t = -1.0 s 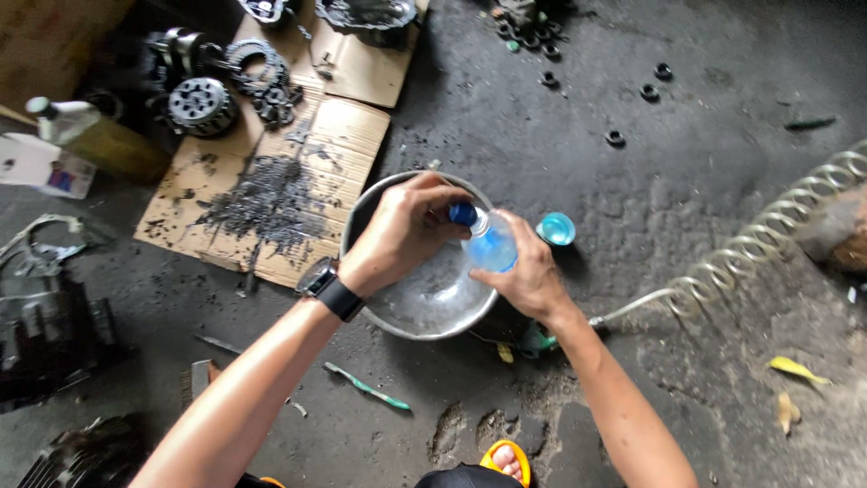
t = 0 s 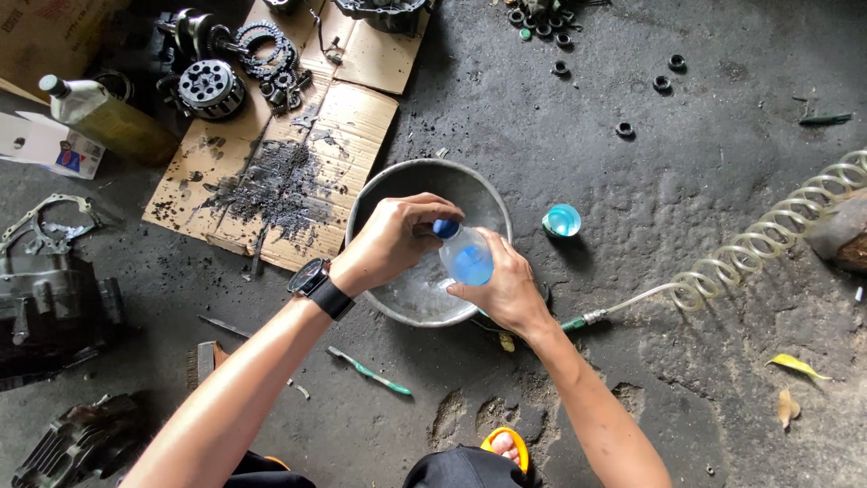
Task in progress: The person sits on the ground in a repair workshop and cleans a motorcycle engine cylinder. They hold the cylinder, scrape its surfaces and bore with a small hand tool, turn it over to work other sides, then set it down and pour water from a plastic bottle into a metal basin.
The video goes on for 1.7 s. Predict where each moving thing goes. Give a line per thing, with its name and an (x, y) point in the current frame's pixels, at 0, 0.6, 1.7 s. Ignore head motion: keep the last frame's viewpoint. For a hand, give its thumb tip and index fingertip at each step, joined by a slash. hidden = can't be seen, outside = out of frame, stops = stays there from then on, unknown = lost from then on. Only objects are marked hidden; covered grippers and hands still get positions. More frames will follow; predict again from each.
clear plastic water bottle with blue label: (467, 258) (473, 248) (673, 215)
blue bottle cap: (446, 228) hidden (715, 200)
left hand: (444, 248)/(459, 213) (474, 221)/(459, 195) (375, 252)/(373, 198)
right hand: (449, 289)/(476, 227) (456, 281)/(492, 219) (644, 218)/(701, 202)

